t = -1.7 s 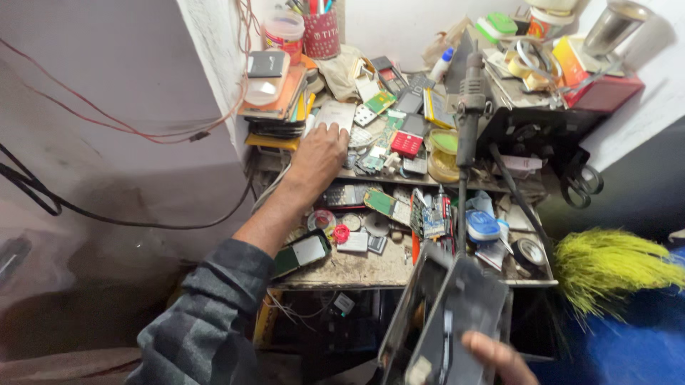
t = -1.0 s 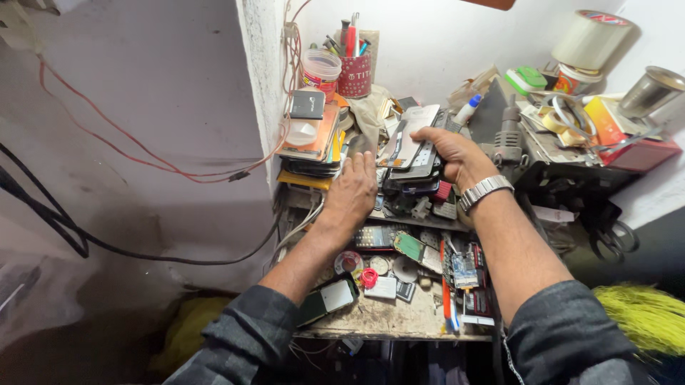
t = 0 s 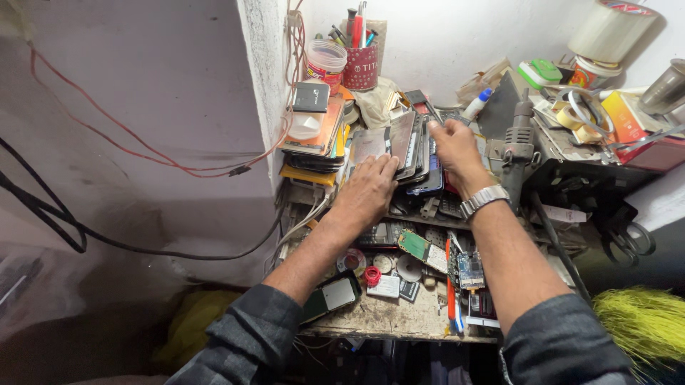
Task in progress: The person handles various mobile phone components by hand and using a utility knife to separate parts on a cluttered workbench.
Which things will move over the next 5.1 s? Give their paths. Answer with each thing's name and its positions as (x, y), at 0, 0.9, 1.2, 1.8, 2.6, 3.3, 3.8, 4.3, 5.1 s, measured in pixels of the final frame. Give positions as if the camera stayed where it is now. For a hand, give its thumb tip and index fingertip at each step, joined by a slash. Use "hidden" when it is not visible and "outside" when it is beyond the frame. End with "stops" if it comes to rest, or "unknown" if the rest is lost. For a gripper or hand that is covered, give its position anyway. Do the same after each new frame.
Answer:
stack of phone panels and covers: (407, 152) (394, 165) stops
phone body with green and white circuit board: (327, 297) (320, 301) (320, 305) (353, 287) (340, 266) (353, 263) (333, 267) (332, 261) (316, 297)
black phone back cover: hidden hidden hidden (365, 295) (347, 273) (364, 269) (421, 255) (443, 267) (443, 267)
left hand: (396, 184)/(393, 156) (297, 336)/(277, 312) (296, 336)/(282, 312) (354, 307)/(332, 269) (340, 262)/(367, 256) (356, 275)/(370, 248) (333, 270)/(351, 244) (335, 286)/(335, 237) (323, 333)/(330, 269)
right hand: (430, 124)/(436, 126) (359, 340)/(358, 301) (335, 332)/(323, 290) (359, 321)/(361, 298) (348, 320)/(353, 290) (373, 314)/(366, 297) (410, 302)/(415, 287) (396, 313)/(402, 305) (363, 323)/(363, 307)

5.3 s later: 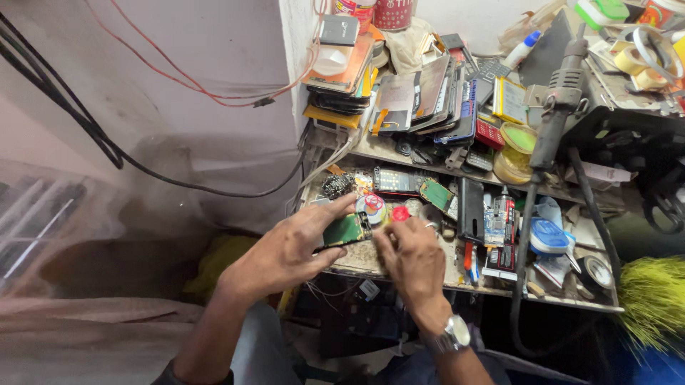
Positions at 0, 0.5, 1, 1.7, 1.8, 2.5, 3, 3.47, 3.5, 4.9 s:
phone body with green and white circuit board: (334, 233) (371, 252) (374, 248) (377, 248) (377, 249) (381, 250) stops
left hand: (343, 257)/(353, 191) (375, 272)/(396, 220) (357, 268)/(370, 227) (366, 266)/(377, 219) (365, 267)/(377, 217) (370, 267)/(379, 216) (370, 271)/(380, 216) stops
right hand: (375, 237)/(386, 234) (389, 275)/(398, 230) (400, 276)/(415, 231) (403, 273)/(419, 230) (403, 273)/(418, 231) (404, 272)/(416, 237) (403, 274)/(410, 247) (402, 273)/(410, 247) (402, 274)/(410, 247) (402, 274)/(407, 255)

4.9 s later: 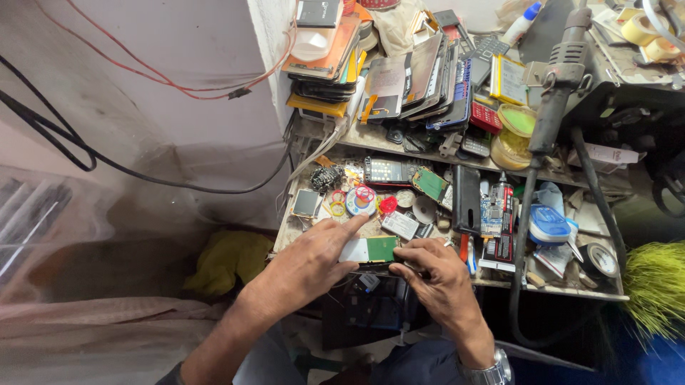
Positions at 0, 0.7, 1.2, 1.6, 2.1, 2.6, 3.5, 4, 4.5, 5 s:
phone body with green and white circuit board: (367, 250) (368, 254) (368, 252) (368, 250) (368, 249) (368, 247) (385, 251) (383, 256) (377, 260) (368, 262)
left hand: (355, 270)/(367, 210) (356, 277)/(369, 225) (350, 280)/(376, 224) (346, 275)/(369, 226) (348, 271)/(363, 246) (352, 269)/(362, 249) (363, 269)/(369, 240) (352, 248)/(364, 243) (360, 256)/(363, 249) (362, 263)/(362, 255)
right hand: (392, 269)/(396, 249) (392, 271)/(396, 248) (393, 268)/(404, 234) (392, 269)/(402, 236) (393, 270)/(397, 252) (395, 267)/(399, 250) (404, 252)/(404, 231) (404, 255)/(397, 240) (397, 257)/(390, 247) (395, 259)/(383, 248)

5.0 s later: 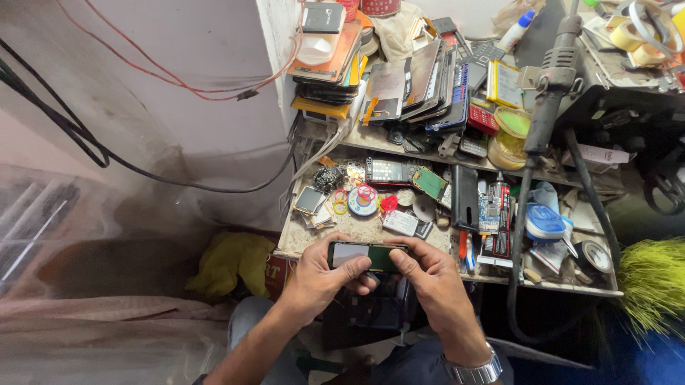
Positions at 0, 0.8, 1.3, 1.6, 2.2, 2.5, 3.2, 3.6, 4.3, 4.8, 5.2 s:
phone body with green and white circuit board: (369, 258) (365, 301) (365, 312) (366, 317) (366, 291) (366, 293) (365, 305) (362, 310) (382, 250) (374, 241) (374, 241)
left hand: (364, 259)/(363, 252) (360, 290)/(367, 287) (360, 291)/(366, 295) (364, 297)/(365, 302) (363, 307)/(367, 301) (362, 309)/(368, 302) (363, 292)/(366, 274) (371, 292)/(376, 281) (296, 215)/(294, 202) (303, 200)/(291, 183) (312, 205)/(297, 183)
right hand: (396, 255)/(384, 245) (376, 284)/(366, 274) (375, 294)/(368, 289) (374, 294)/(368, 292) (376, 304)/(368, 293) (378, 305)/(369, 295) (375, 306)/(365, 296) (388, 288)/(379, 278) (412, 245)/(412, 236) (390, 253)/(410, 236) (386, 261)/(407, 238)

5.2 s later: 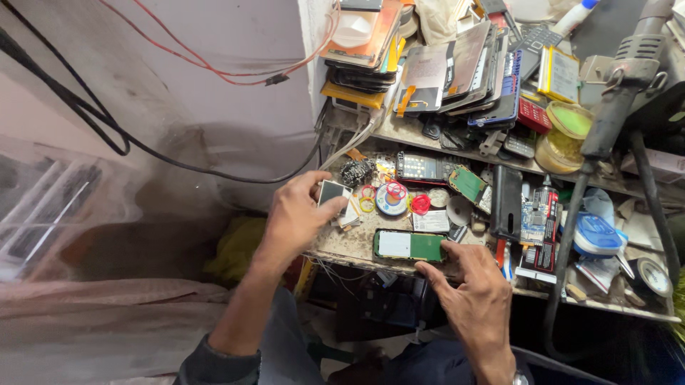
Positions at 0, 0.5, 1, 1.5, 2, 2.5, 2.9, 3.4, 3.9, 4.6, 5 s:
small black LCD screen with silver back: (334, 197) (332, 203) (371, 258) (361, 276) (358, 249) (360, 239) (360, 237) (361, 240) (357, 239) (382, 256) (390, 258)
small black LCD screen: hidden hidden (399, 248) (418, 259) (421, 255) (411, 269) (411, 266) (418, 260) (443, 235) (446, 223) (446, 223)
small white LCD panel with orange ribbon: hidden (350, 207) (385, 249) (372, 263) (367, 233) (368, 226) (366, 224) (367, 226) (373, 232) (382, 240) (399, 245)
left hand: (343, 200)/(327, 176) (339, 200)/(340, 196) (376, 255)/(381, 247) (357, 269)/(365, 263) (357, 254)/(356, 226) (365, 252)/(357, 215) (369, 258)/(357, 216) (365, 256)/(358, 220) (359, 250)/(351, 217) (372, 262)/(373, 231) (380, 263)/(381, 243)
right hand: (421, 266)/(445, 242) (434, 265)/(450, 247) (409, 260)/(397, 262) (436, 272)/(428, 274) (427, 269)/(441, 240) (425, 265)/(454, 228) (420, 268)/(455, 225) (432, 265)/(466, 224) (445, 238)/(483, 206) (410, 261)/(424, 235) (414, 266)/(404, 248)

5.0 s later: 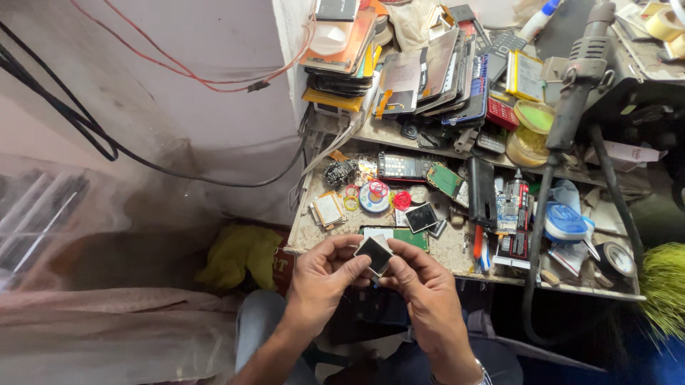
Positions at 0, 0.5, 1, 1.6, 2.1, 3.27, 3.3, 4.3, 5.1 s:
small black LCD screen with silver back: (374, 256) (375, 251) (407, 224) (379, 267) (379, 266) (431, 201) (430, 201) (374, 271) (382, 310)
small white LCD panel with orange ribbon: (382, 243) (381, 235) (372, 248) (406, 224) (406, 224) (404, 221) (404, 221) (418, 210) (418, 210)
left hand: (364, 260)/(364, 241) (362, 254)/(366, 232) (354, 254)/(353, 248) (351, 281)/(365, 272) (357, 281)/(364, 271) (402, 233)/(398, 197) (402, 231)/(399, 195) (364, 273)/(370, 262) (369, 315)/(375, 301)
right hand: (396, 262)/(387, 245) (404, 251)/(392, 241) (423, 232)/(421, 228) (401, 262)/(389, 256) (404, 261)/(390, 261) (443, 210)/(444, 203) (441, 210)/(444, 202) (398, 280)/(387, 279) (423, 330)/(403, 318)

